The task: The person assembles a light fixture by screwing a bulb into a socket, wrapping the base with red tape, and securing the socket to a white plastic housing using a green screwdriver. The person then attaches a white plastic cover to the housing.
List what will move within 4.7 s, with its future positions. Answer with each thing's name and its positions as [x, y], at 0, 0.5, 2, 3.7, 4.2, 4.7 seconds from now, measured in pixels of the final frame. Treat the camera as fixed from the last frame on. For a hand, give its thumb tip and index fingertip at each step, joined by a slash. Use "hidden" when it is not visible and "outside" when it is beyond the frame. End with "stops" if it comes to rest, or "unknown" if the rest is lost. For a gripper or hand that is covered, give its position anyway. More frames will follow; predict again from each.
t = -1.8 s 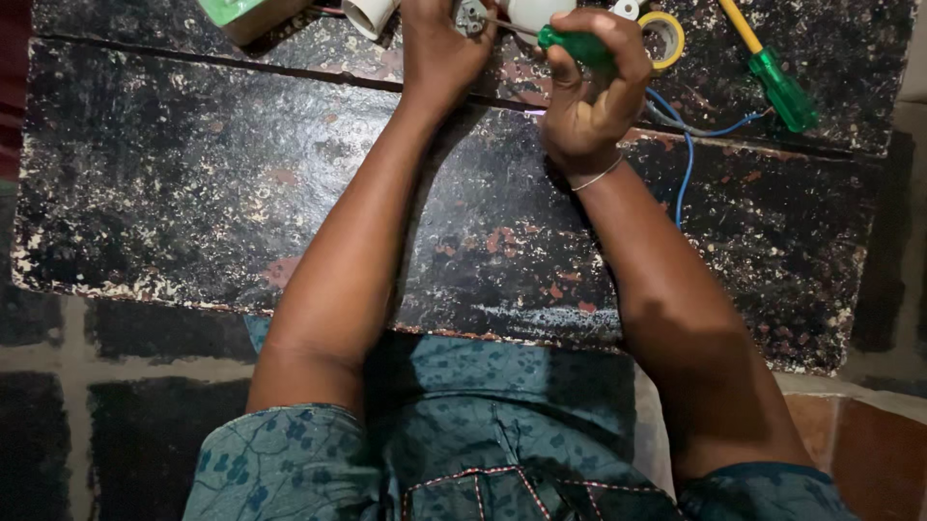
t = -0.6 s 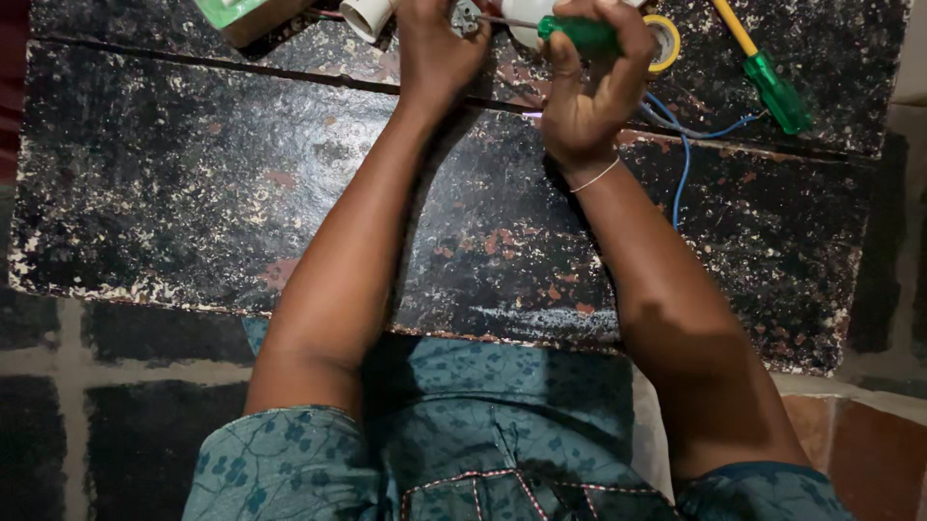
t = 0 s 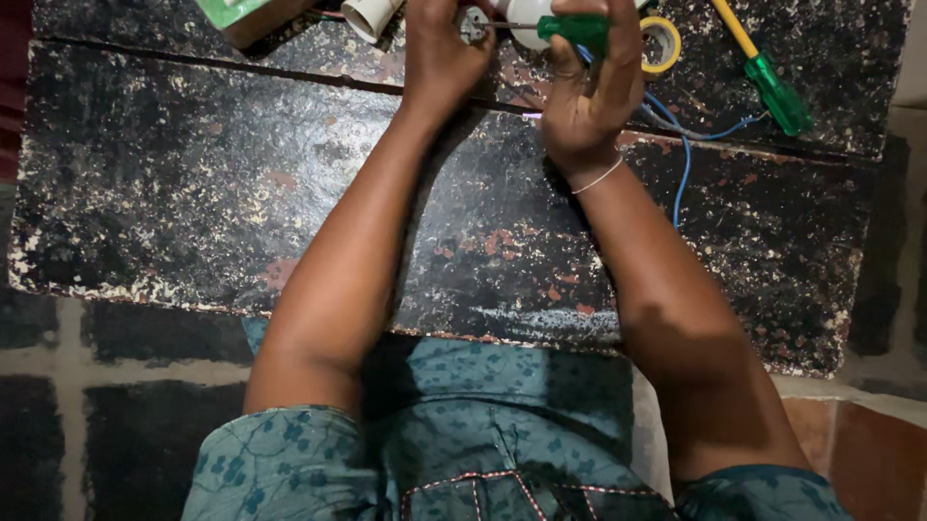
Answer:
small green-handled screwdriver: [562, 28] [550, 33] [555, 43] [562, 37] [547, 46] [558, 64]
left hand: [493, 23]/[487, 6] [486, 17]/outside [489, 5]/outside unknown
right hand: [554, 36]/outside [533, 52]/[588, 7] [544, 49]/[638, 1] [558, 42]/[592, 41] [542, 55]/[572, 55] [544, 85]/[586, 83]

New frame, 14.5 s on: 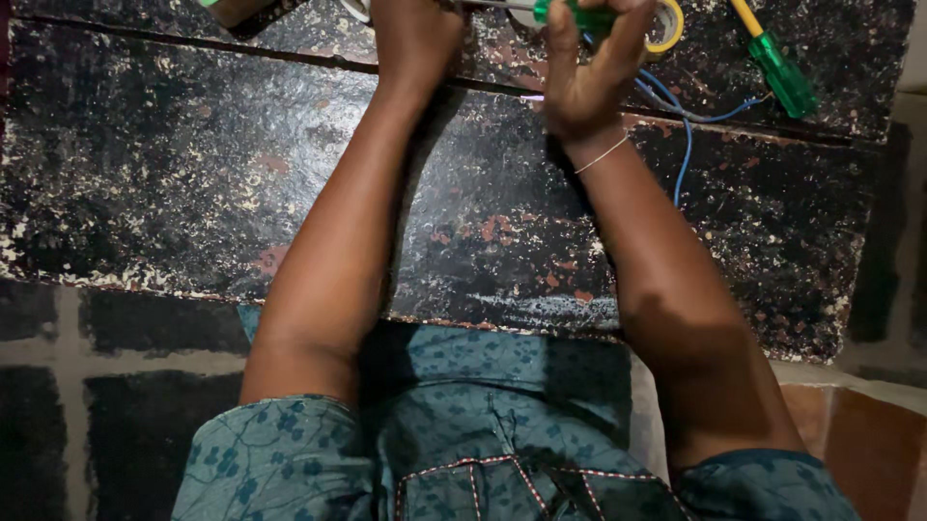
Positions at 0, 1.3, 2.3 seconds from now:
small green-handled screwdriver: [553, 10] [546, 20] [558, 44]
right hand: [558, 11]/outside [527, 27]/[568, 21] [551, 40]/[591, 41]

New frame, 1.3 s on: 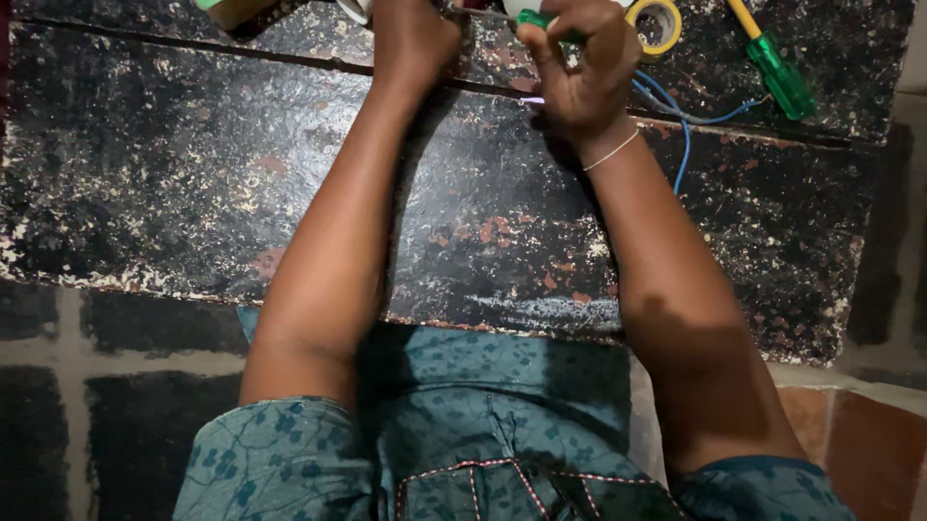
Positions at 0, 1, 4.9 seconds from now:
small green-handled screwdriver: [537, 22] [545, 46] [420, 144]
left hand: [442, 17]/[439, 2] [486, 13]/[476, 8] unknown
right hand: [519, 28]/[560, 22] [544, 41]/[583, 42] [530, 6]/outside

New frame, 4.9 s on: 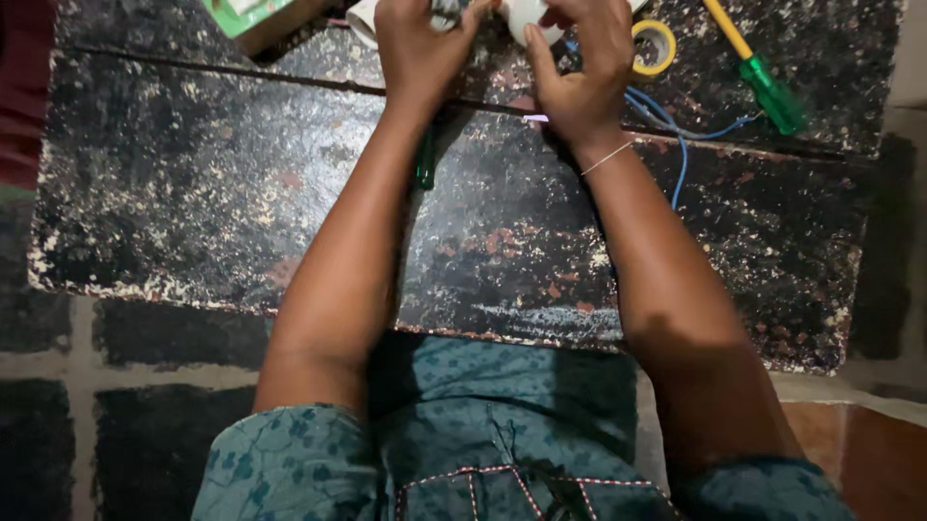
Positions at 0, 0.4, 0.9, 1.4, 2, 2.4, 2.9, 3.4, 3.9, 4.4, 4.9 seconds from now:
red fixture body with white terminal core: hidden [466, 21] [468, 27] [465, 26] [476, 4] [499, 23] [482, 30] [476, 40] [478, 39] [486, 43] [474, 48]
red dome-shaped cap: [552, 16] [524, 7] [525, 23] [521, 17] [564, 4] [553, 6] [517, 21] [503, 34] [503, 33] [512, 39] [499, 47]
right hand: [530, 30]/[548, 8] [528, 39]/outside [522, 39]/outside [508, 37]/[539, 1] [548, 28]/outside [534, 18]/outside [503, 40]/[536, 8] [500, 51]/[518, 19] [490, 59]/[505, 12] [495, 61]/[513, 15] [490, 67]/[498, 22]

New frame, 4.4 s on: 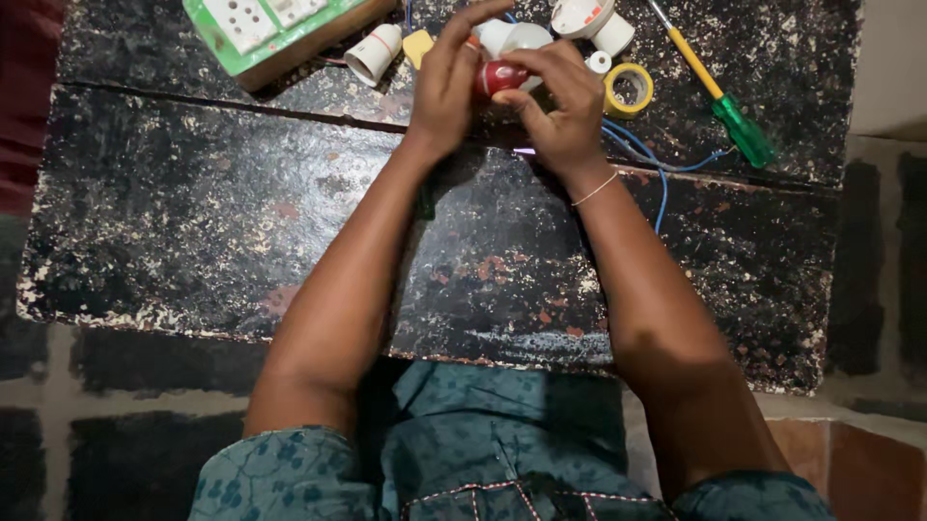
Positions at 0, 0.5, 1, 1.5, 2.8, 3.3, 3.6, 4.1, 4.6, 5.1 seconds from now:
red fixture body with white terminal core: [479, 77] [469, 81] [482, 74] [486, 70] [472, 74] [481, 82] [482, 75] [477, 73] [486, 74] [500, 70]
red dome-shaped cap: [505, 75] [493, 82] [508, 75] [509, 71] [498, 72] [508, 80] [505, 74] [502, 70] [512, 73] [539, 66]
left hand: [470, 45]/[493, 14] [469, 44]/[505, 29] [472, 46]/[504, 9] [476, 44]/[505, 6] [464, 39]/[477, 31] [470, 49]/[490, 30] [473, 41]/[485, 37] [465, 36]/[480, 28] [476, 46]/[486, 41] [480, 48]/[486, 50]
right hand: [490, 94]/[506, 53] [485, 100]/[493, 59] [493, 93]/[510, 56] [485, 95]/[508, 51] [486, 94]/[495, 45] [492, 109]/[522, 38] [480, 94]/[514, 34] [495, 92]/[506, 50] [503, 102]/[516, 55] [520, 82]/[526, 39]

